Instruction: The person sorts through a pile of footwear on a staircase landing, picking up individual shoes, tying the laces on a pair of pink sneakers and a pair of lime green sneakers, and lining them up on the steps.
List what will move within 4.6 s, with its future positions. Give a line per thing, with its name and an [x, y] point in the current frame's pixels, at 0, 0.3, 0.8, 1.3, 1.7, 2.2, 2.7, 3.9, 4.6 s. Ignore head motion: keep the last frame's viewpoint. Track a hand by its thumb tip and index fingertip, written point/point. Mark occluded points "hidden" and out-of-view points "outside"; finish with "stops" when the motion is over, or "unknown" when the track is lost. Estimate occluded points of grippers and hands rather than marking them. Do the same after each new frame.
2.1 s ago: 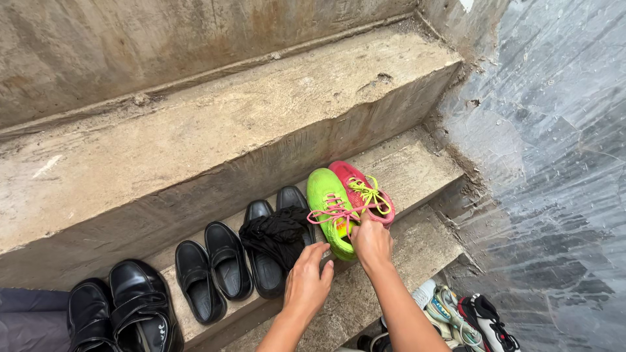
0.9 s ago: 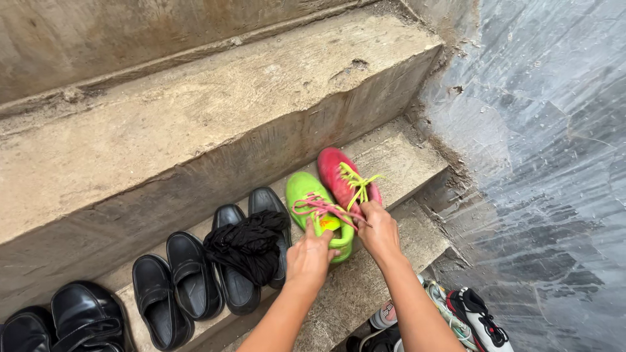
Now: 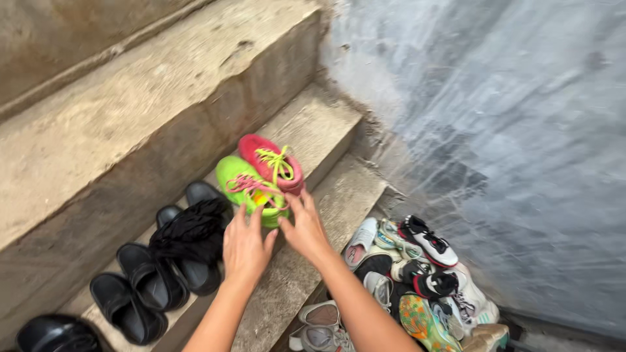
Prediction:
left hand: [275, 238]/[257, 211] [292, 280]/[279, 250] outside/[332, 340] outside outside/[341, 344] outside/[333, 341] outside/[325, 342] outside/[318, 348] outside/[328, 345]
right hand: [281, 220]/[288, 194] [323, 262]/[332, 240] [432, 345]/[439, 329] outside outside outside outside outside outside

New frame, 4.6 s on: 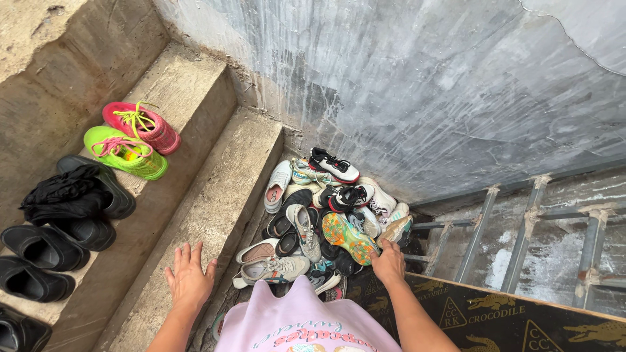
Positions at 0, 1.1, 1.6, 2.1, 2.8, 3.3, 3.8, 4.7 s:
teal, black and white sneaker: [324, 275] [324, 275] [324, 275] [324, 275] [324, 275] [324, 275] [324, 275] [314, 267]
left hand: [214, 261]/[198, 242] [227, 256]/[215, 236] [204, 280]/[188, 264] [200, 285]/[183, 269] [226, 253]/[215, 235] [269, 234]/[264, 216] [288, 227]/[287, 211] [287, 238]/[285, 223]
right hand: [372, 252]/[383, 238] [373, 272]/[384, 259] [346, 273]/[353, 259] [325, 254]/[331, 241] [336, 262]/[343, 250] [338, 261]/[345, 250] [323, 257]/[324, 250] [322, 266]/[319, 264]

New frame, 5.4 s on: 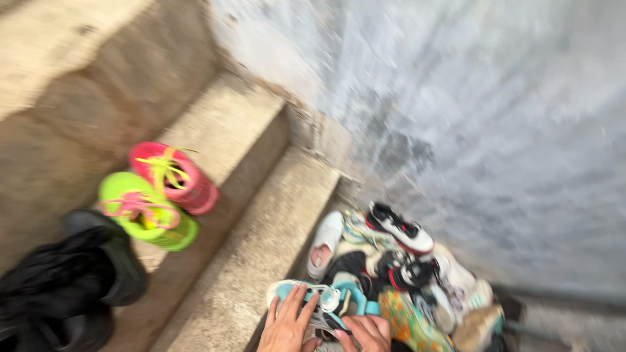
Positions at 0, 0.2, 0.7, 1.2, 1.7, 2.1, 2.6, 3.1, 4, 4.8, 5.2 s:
teal, black and white sneaker: [323, 301] [293, 268] [240, 204] [227, 121] [215, 120] [219, 118] [221, 118] [226, 119] stops
left hand: [316, 343]/[313, 292] [285, 305]/[274, 262] [193, 233]/[190, 189] [180, 168]/[148, 126] [180, 162]/[154, 138] [181, 161]/[156, 139] [187, 165]/[166, 142] [201, 170]/[183, 145] [378, 289]/[379, 264] [371, 305]/[373, 284] [373, 310]/[374, 289]
right hand: [340, 332]/[347, 318] [300, 301]/[303, 285] [259, 222]/[234, 196] [220, 128]/[216, 114] [203, 122]/[201, 110] [212, 119]/[210, 109] [219, 131]/[213, 101] [254, 187]/[266, 167] [421, 309]/[429, 303] [422, 308]/[424, 290] [420, 306]/[418, 297]

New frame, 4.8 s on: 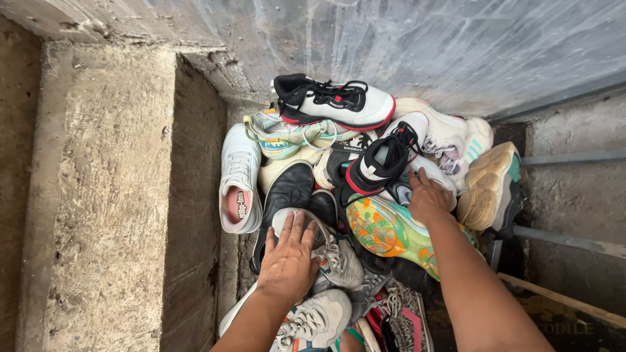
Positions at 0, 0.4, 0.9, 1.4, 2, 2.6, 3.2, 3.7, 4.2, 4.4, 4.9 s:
teal, black and white sneaker: [403, 192] [404, 189] [424, 226] [374, 324] hidden hidden hidden hidden hidden hidden hidden
left hand: [318, 261]/[311, 220] [322, 269]/[313, 230] [314, 334]/[305, 272] outside/[221, 331] unknown
right hand: [416, 202]/[411, 171] [411, 200]/[405, 187] [438, 261]/[425, 237] outside/[398, 327] unknown

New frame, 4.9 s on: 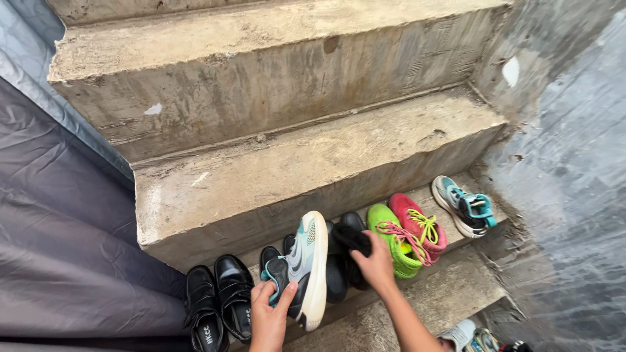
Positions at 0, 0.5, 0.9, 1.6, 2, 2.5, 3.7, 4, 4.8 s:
teal, black and white sneaker: [300, 270] [392, 285] [481, 312] outside [623, 340] outside outside outside [577, 346]
black cloth: [350, 240] [431, 252] [465, 309] [576, 331] outside [544, 344] outside outside outside
left hand: [293, 284]/[288, 281] [385, 306]/[370, 299] [463, 322]/[444, 310] outside outside/[562, 351] outside [605, 351]/[593, 334] outside [526, 322]/[535, 327]
right hand: [352, 250]/[365, 230] [446, 280]/[482, 253] outside/[544, 344] outside outside outside outside outside outside

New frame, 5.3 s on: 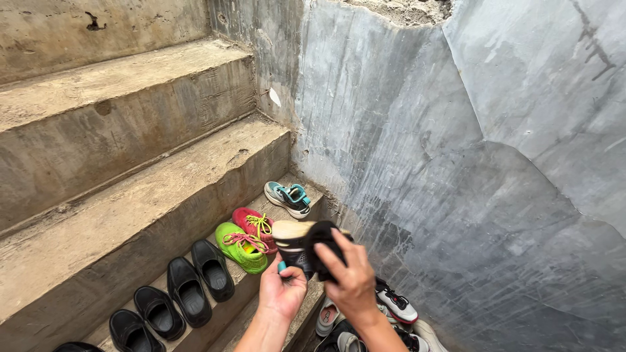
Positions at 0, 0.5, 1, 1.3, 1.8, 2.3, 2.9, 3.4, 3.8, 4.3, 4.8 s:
teal, black and white sneaker: [296, 245] [300, 230] [307, 235] [306, 240] [312, 245] [317, 272] [315, 259] [327, 255] [319, 251] [311, 260] [290, 238]
black cloth: [324, 247] [351, 244] [355, 238] [359, 244] [334, 251] [364, 233] [349, 235] [383, 249] [375, 246] [379, 235] [365, 237]
left hand: [279, 251]/[280, 245] [271, 244]/[276, 241] [279, 252]/[288, 246] [281, 241]/[296, 249] [313, 277]/[310, 282] [312, 307]/[291, 310] [306, 302]/[304, 294] [297, 291]/[310, 275] [283, 238]/[293, 240] [296, 263]/[295, 258] [298, 262]/[291, 247]
right hand: [331, 271]/[321, 244] [348, 266]/[355, 236] [349, 250]/[359, 224] [358, 253]/[365, 226] [339, 268]/[332, 240] [366, 240]/[372, 213] [353, 250]/[353, 221] [385, 237]/[385, 214] [376, 243]/[378, 216] [383, 239]/[385, 211] [367, 245]/[368, 217]

